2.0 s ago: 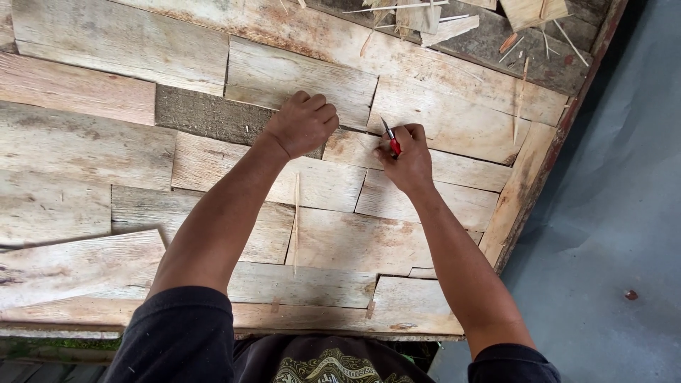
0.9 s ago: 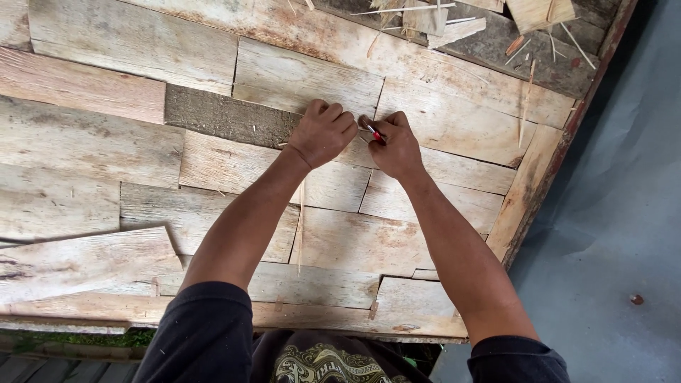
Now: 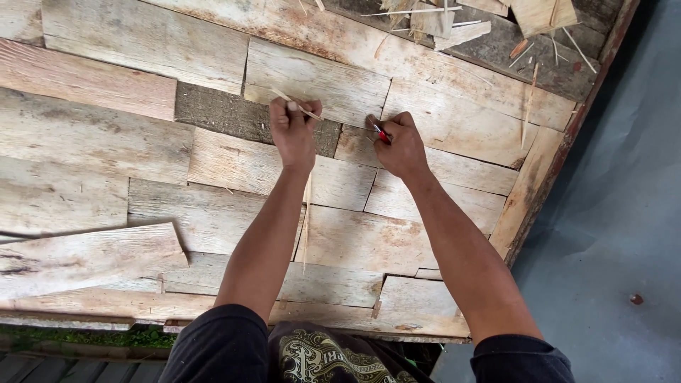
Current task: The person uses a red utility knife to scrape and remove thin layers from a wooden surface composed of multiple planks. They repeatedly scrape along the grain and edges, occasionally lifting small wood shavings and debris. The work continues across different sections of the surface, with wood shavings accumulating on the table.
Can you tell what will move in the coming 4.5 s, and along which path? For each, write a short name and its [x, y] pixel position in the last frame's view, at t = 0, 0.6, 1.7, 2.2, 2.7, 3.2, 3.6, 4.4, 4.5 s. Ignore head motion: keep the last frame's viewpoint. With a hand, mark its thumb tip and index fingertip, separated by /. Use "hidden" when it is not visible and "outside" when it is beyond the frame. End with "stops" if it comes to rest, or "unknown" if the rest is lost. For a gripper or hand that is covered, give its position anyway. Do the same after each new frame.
red utility knife: [382, 134] [382, 132] hidden hidden hidden [343, 123] [332, 136] [347, 239] [343, 249]
long pointed wood sliver: [308, 221] [308, 221] [308, 221] [308, 221] [308, 221] [308, 221] [308, 221] [296, 252] [298, 256]
thin bent wood shaving: [296, 104] [284, 110] [337, 261] [337, 261] [337, 261] [337, 261] [337, 261] [337, 261] [332, 256]
left hand: [288, 104]/[296, 104] [262, 100]/[271, 100] [283, 107]/[285, 73] [284, 104]/[286, 74] [284, 104]/[289, 76] [283, 105]/[290, 75] [273, 103]/[283, 78] [309, 216]/[303, 216] [310, 230]/[305, 228]
right hand: [379, 141]/[375, 128] [379, 143]/[374, 129] [338, 125]/[345, 120] [314, 122]/[320, 110] [333, 124]/[341, 113] [350, 129]/[358, 120] [331, 137]/[325, 123] [335, 244]/[345, 241] [338, 258]/[344, 253]

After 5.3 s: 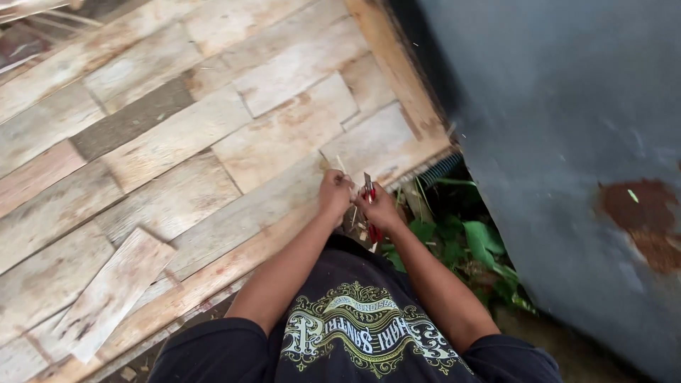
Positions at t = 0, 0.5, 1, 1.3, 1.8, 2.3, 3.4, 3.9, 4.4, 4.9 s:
red utility knife: [369, 198] [429, 278] [358, 175] [351, 161] [372, 127] [365, 125] [367, 118] [339, 141] [253, 208] [185, 245]
long pointed wood sliver: [347, 181] [406, 216] hidden hidden hidden hidden hidden hidden hidden hidden
thin bent wood shaving: [355, 207] [403, 253] hidden hidden hidden hidden hidden hidden hidden hidden
left hand: [344, 177]/[345, 176] [386, 224]/[384, 222] [331, 182]/[313, 152] [338, 177]/[325, 144] [341, 177]/[329, 145] [343, 178]/[332, 142] [343, 177]/[332, 143] [323, 185]/[308, 160] [210, 252]/[203, 244] [82, 328]/[47, 348]
right hand: [355, 198]/[362, 195] [412, 242]/[426, 248] [354, 177]/[355, 148] [340, 168]/[353, 138] [370, 131]/[380, 125] [371, 132]/[376, 130] [370, 125]/[367, 110] [339, 156]/[337, 134] [248, 217]/[248, 198] [162, 245]/[174, 231]

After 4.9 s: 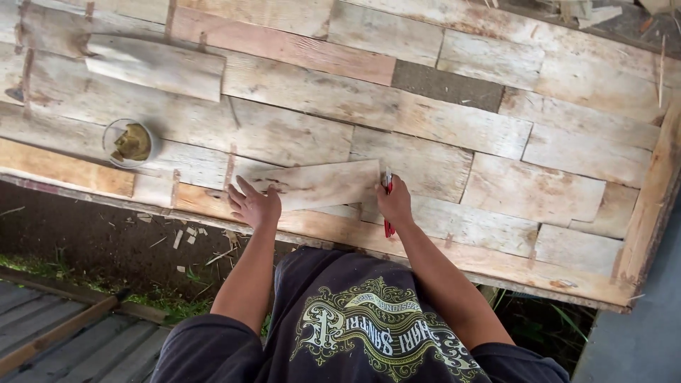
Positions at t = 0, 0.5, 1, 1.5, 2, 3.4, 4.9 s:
red utility knife: [388, 200] [389, 195] [421, 193] [415, 172] [413, 171] [291, 159] [259, 116]
pale veneer piece with dark streaks: [311, 185] [311, 188] [346, 176] [353, 176] [353, 176] [215, 124] [194, 91]
curled whitish veneer piece: [155, 67] [155, 67] [155, 67] [155, 67] [155, 67] [155, 67] [188, 58]
left hand: [273, 189]/[240, 181] [256, 184]/[243, 178] [286, 163]/[269, 154] [329, 172]/[291, 142] [329, 170]/[290, 141] [127, 95]/[115, 80] [118, 62]/[114, 59]
right hand: [378, 186]/[385, 182] [376, 180]/[385, 186] [411, 175]/[415, 189] [402, 177]/[414, 177] [397, 177]/[414, 176] [280, 140]/[288, 144] [244, 95]/[258, 98]

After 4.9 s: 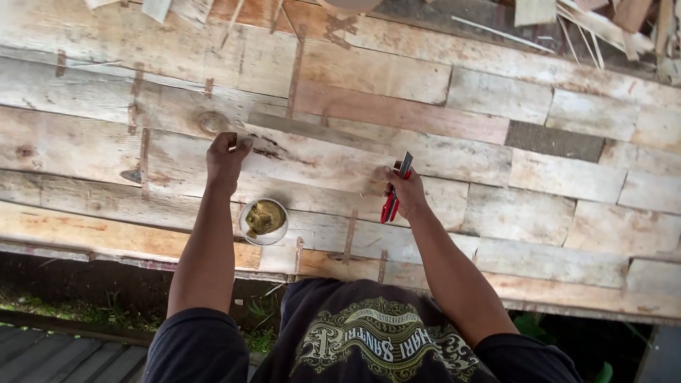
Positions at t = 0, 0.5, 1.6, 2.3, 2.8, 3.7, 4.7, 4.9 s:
red utility knife: [397, 187] [417, 198] outside outside outside [407, 104] [367, 159] [367, 157]
pale veneer piece with dark streaks: [316, 160] [332, 163] outside [445, 4] stops
curled whitish veneer piece: [317, 132] [345, 140] outside outside outside outside hidden hidden
wide grey-white veneer sheet: outside outside outside outside outside [317, 21] [269, 120] [267, 107]
long narrow veneer strip: outside outside outside outside outside [379, 43] [376, 51] [370, 48]
left hand: [250, 141]/[244, 138] [273, 140]/[270, 128] outside outside outside [327, 48]/[322, 38] [276, 145]/[274, 138] [275, 135]/[274, 132]
right hand: [383, 169]/[391, 168] [404, 182]/[411, 174] outside outside outside [397, 85]/[409, 86] [351, 131]/[354, 132] [351, 132]/[354, 133]

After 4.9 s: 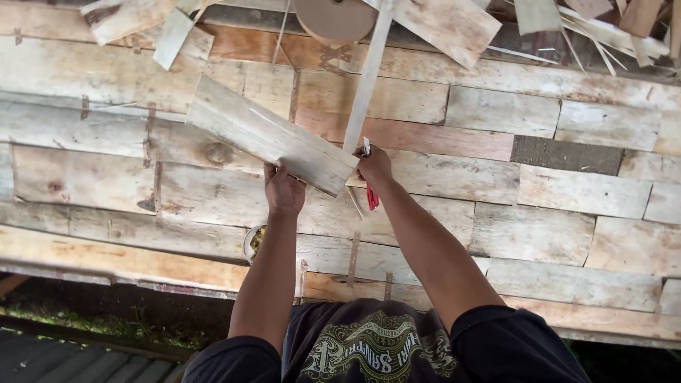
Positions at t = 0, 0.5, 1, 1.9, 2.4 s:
red utility knife: [369, 179] [391, 213] [397, 241] [478, 286] [472, 280]
wide grey-white veneer sheet: [272, 135] [296, 140] [315, 168] [372, 237] [374, 238]
long narrow veneer strip: [368, 74] [305, 140] hidden hidden hidden
left hand: [280, 161]/[279, 158] [296, 170]/[294, 165] [340, 212]/[331, 204] [415, 275]/[403, 271] [421, 276]/[408, 271]
right hand: [353, 155]/[356, 156] [372, 193]/[372, 193] [374, 229]/[378, 229] [452, 281]/[457, 277] [445, 278]/[451, 272]

